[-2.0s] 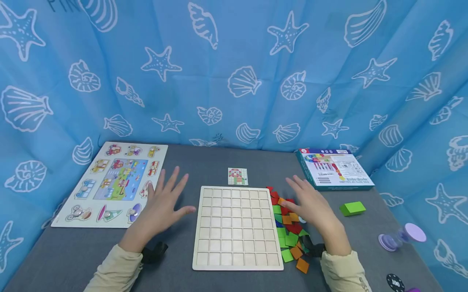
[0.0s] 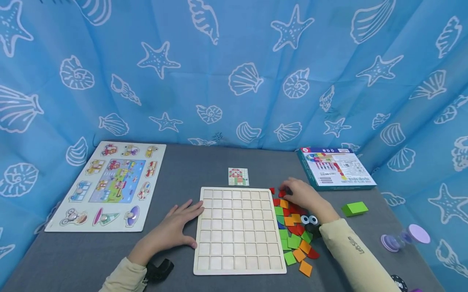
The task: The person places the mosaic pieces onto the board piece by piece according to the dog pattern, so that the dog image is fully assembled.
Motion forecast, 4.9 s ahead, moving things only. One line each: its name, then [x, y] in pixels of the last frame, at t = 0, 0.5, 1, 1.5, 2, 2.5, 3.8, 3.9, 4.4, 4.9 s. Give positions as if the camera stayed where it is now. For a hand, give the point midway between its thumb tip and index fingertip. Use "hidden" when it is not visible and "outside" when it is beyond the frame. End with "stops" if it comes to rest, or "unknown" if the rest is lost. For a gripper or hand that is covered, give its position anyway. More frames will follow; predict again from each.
red quarter-circle tile: [282, 193] [258, 186] [218, 193] stops
orange square tile: [284, 204] [284, 204] [284, 204] [284, 204] [283, 204] [283, 204] [232, 191] [229, 193] stops
right hand: [285, 195] [262, 189] [222, 195] [222, 196] [264, 192] [286, 203] [237, 194] [232, 195] [229, 195] [274, 192]

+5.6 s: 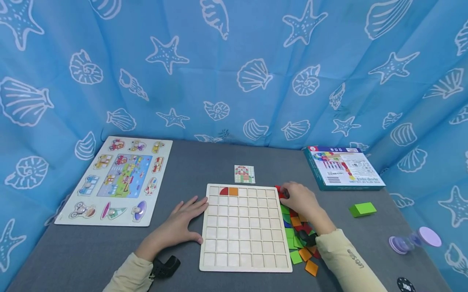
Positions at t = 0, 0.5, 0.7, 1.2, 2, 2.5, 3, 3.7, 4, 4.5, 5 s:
red quarter-circle tile: [282, 194] [259, 190] [246, 190] [242, 191] stops
red quarter-circle tile: [300, 201] [300, 201] [300, 201] [300, 201] [299, 200] [299, 199] [298, 198] [295, 199] [295, 198] [287, 192] [221, 198]
right hand: [284, 197] [261, 193] [250, 193] [245, 194] [301, 198] [301, 199] [302, 200] [303, 201] [299, 199] [290, 194] [226, 199]

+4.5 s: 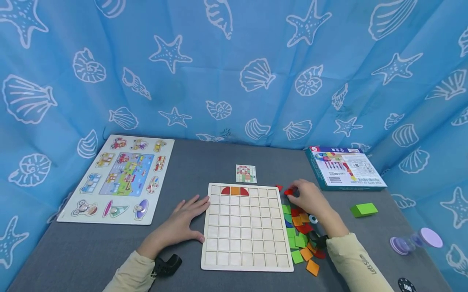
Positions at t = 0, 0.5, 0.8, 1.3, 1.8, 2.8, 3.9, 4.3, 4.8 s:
red quarter-circle tile: [289, 192] [223, 197] [215, 199] stops
green square tile: [287, 208] [287, 208] [287, 208] [287, 208] [287, 208] [287, 209] [230, 205] [215, 208] [214, 208]
right hand: [291, 194] [228, 198] [219, 200] [231, 197] [288, 200] [292, 207] [234, 206] [219, 208] [227, 206]

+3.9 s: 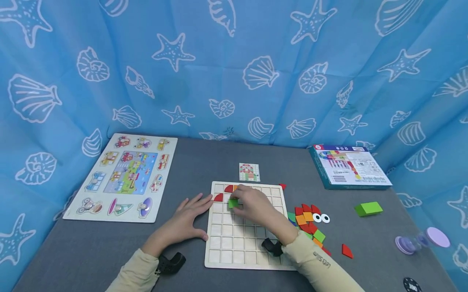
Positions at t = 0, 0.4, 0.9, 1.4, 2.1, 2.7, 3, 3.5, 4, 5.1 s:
green square tile: [233, 204] [218, 206] stops
red quarter-circle tile: [298, 211] [298, 211] [298, 211] [298, 211] [298, 210] [295, 208] [294, 207] [263, 205] [219, 216] [217, 217]
right hand: [237, 204] [222, 207] [230, 204] [295, 204] [301, 211] [297, 209] [297, 211] [265, 208] [222, 217] [229, 211]

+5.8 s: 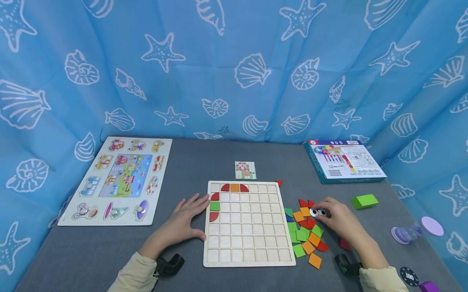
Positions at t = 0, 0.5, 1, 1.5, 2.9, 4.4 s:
round white eye tile: [313, 212] [313, 213] [311, 209] [241, 196] [225, 197] [225, 197]
small red triangle tile: [280, 183] [280, 183] [280, 183] [280, 183] [280, 183] [234, 196]
right hand: [318, 213] [317, 214] [311, 210] [244, 199] [288, 183] [238, 198]

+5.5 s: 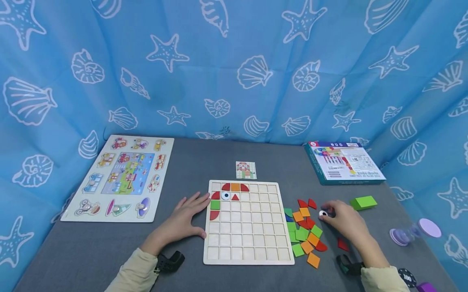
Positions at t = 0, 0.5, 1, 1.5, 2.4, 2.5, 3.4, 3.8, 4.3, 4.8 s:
round white eye tile: [323, 213] [299, 199] [246, 195] [246, 195] [245, 196] [245, 196] [245, 196] [245, 196] [245, 196] hidden
red wedge-shaped tile: [302, 204] [302, 204] [302, 204] [302, 204] [302, 204] [302, 204] [299, 199] [300, 197] [283, 195] [234, 202]
right hand: [325, 215] [299, 200] [249, 198] [248, 199] [316, 204] [316, 204] [302, 200] [301, 199] [284, 197] [235, 204]

